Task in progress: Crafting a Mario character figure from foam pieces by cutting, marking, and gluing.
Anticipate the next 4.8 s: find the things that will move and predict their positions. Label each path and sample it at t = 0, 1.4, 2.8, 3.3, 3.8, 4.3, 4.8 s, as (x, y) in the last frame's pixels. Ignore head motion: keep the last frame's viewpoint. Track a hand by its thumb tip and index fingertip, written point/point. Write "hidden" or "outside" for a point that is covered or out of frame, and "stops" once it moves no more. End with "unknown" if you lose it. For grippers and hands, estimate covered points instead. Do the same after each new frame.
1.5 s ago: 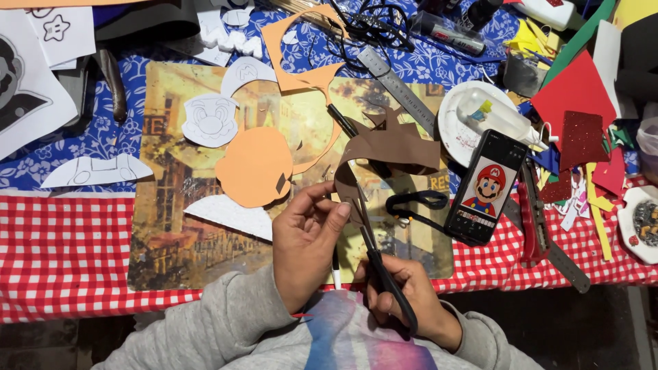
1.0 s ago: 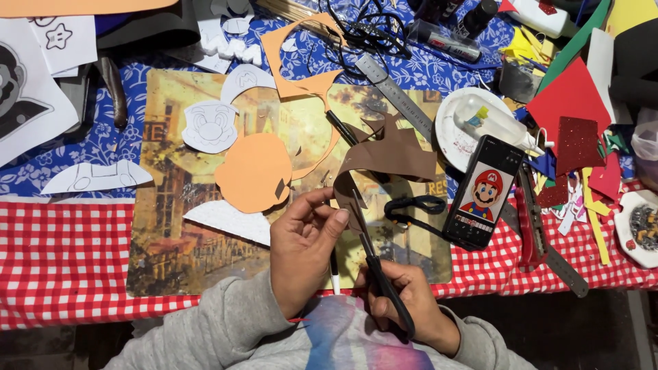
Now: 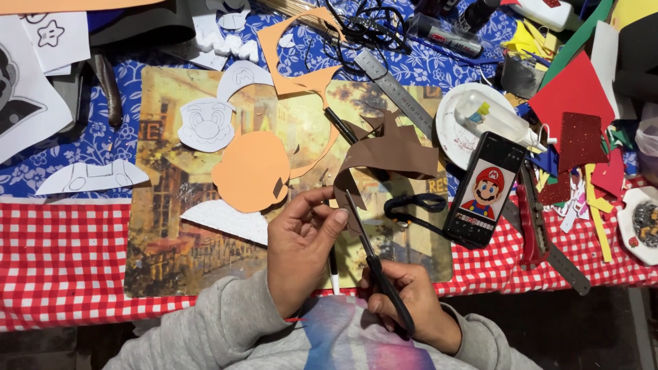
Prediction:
black-handled scissors: (373, 263) (380, 260) (399, 274) (396, 276) (389, 274) (386, 272) (411, 279)
large brown foam scrap: (387, 155) (395, 157) (397, 159) (405, 165) (397, 144) (400, 146) (396, 142)
left hand: (341, 216)/(338, 191) (350, 230)/(339, 208) (340, 233)/(329, 193) (338, 249)/(361, 222) (342, 251)/(355, 216) (342, 252)/(354, 216) (335, 243)/(345, 207)
right hand: (371, 302)/(363, 285) (395, 297)/(369, 291) (428, 308)/(392, 310) (421, 321)/(395, 306) (413, 314)/(388, 302) (406, 315)/(387, 301) (423, 327)/(398, 303)

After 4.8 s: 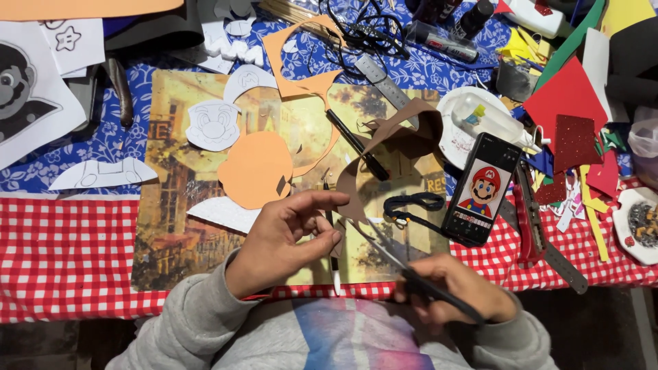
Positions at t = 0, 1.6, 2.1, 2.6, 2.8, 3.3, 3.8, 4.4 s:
black-handled scissors: (409, 274) hidden hidden hidden (557, 135) (371, 236) (377, 237) (394, 210)
large brown foam scrap: (396, 139) hidden hidden (625, 68) (587, 106) (567, 114) stops
small brown foam sideburn piece: hidden (289, 180) (300, 188) (308, 196) (318, 213) (342, 253) (343, 247) (339, 220)
left hand: (335, 236)/(345, 202) (282, 191)/(286, 156) (295, 194)/(305, 165) (305, 199)/(314, 177) (315, 220)/(325, 209) (337, 256)/(335, 223) (340, 253)/(337, 216) (337, 229)/(334, 228)

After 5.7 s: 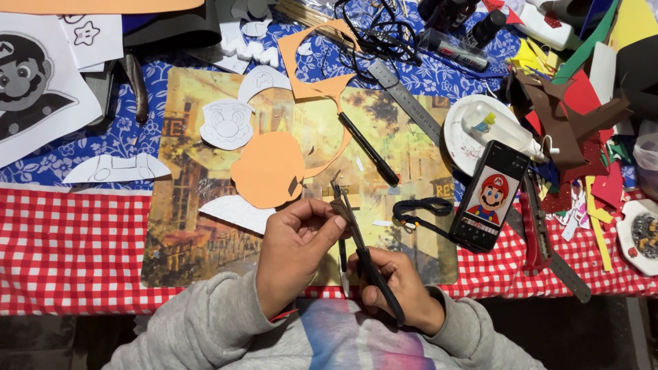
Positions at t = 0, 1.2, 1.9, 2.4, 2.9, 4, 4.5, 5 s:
black-handled scissors: (364, 256) (361, 254) (368, 260) (369, 262) (369, 263) (436, 194) (426, 183) (428, 183)
small brown foam sideburn piece: (340, 211) (339, 211) (339, 215) (336, 220) (335, 221) (373, 185) (356, 200) (339, 215)
left hand: (340, 221)/(339, 216) (340, 221)/(339, 217) (339, 227)/(336, 224) (338, 230)/(340, 230) (337, 232)/(340, 231) (368, 186)/(368, 185) (307, 241)/(313, 227) (296, 248)/(302, 238)
right hand: (370, 295)/(350, 269) (358, 292)/(356, 284) (379, 301)/(358, 285) (381, 302)/(365, 288) (376, 305)/(365, 289) (412, 226)/(423, 208) (405, 206)/(449, 200) (425, 221)/(454, 197)

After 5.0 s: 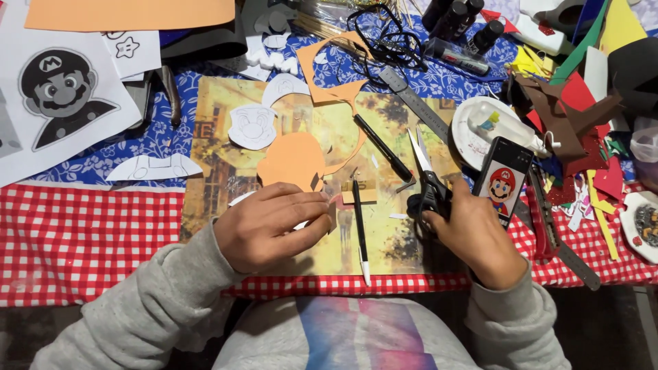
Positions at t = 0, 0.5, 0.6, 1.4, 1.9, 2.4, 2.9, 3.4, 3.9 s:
small brown foam sideburn piece: (353, 202) (338, 216) (337, 215) (297, 188) (288, 192) (286, 187) (288, 190) stops
left hand: (318, 228)/(324, 218) (318, 239)/(334, 229) (311, 239)/(327, 220) (289, 235)/(288, 206) (285, 225)/(279, 205) (288, 223)/(286, 194) (290, 225)/(287, 193) (291, 228)/(279, 189) (290, 226)/(281, 191)
right hand: (427, 215)/(453, 192) (345, 217)/(342, 218) (344, 210)/(341, 217) (303, 178)/(305, 178) (292, 183)/(294, 180) (297, 174)/(292, 169) (341, 210)/(325, 194) (309, 239)/(295, 198) (310, 230)/(294, 197)

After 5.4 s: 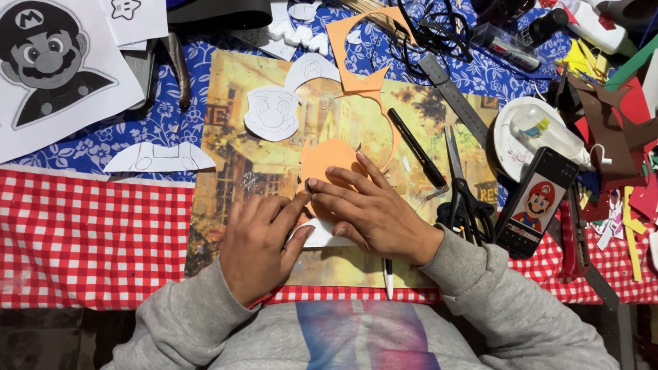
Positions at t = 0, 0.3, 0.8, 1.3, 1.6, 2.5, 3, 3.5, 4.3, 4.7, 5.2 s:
right hand: (330, 230)/(315, 192) (330, 230)/(315, 189) (329, 232)/(313, 197) (331, 233)/(311, 203) (331, 232)/(311, 203) (357, 209)/(335, 195) (370, 189)/(372, 178) (358, 197)/(360, 187) (346, 217)/(308, 195) (344, 218)/(308, 195) (349, 201)/(330, 179)

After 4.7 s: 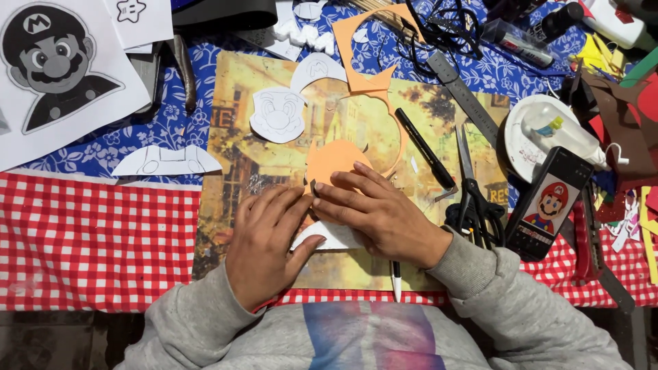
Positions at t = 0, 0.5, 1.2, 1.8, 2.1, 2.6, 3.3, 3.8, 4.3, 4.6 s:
black-handled scissors: (470, 187) (470, 187) (470, 187) (464, 189) (465, 189) (521, 212) (442, 263) (435, 258) (434, 254) (454, 256)
small brown foam sideburn piece: (313, 189) (312, 187) (313, 188) (306, 186) (302, 184) (297, 182) (366, 243) (366, 244) (367, 243) (398, 242)
left hand: (320, 240)/(308, 196) (318, 241)/(313, 196) (305, 211)/(299, 184) (309, 196)/(302, 170) (306, 196)/(299, 173) (297, 189)/(292, 167) (361, 249)/(353, 231) (366, 252)/(359, 234) (369, 251)/(361, 233) (398, 251)/(390, 231)
right hand: (352, 224)/(315, 201) (356, 207)/(337, 186) (468, 208)/(472, 196) (462, 220)/(478, 205) (462, 219)/(483, 201) (530, 249)/(531, 216) (457, 317)/(441, 254) (446, 302)/(429, 254) (448, 299)/(429, 249) (467, 302)/(451, 247)

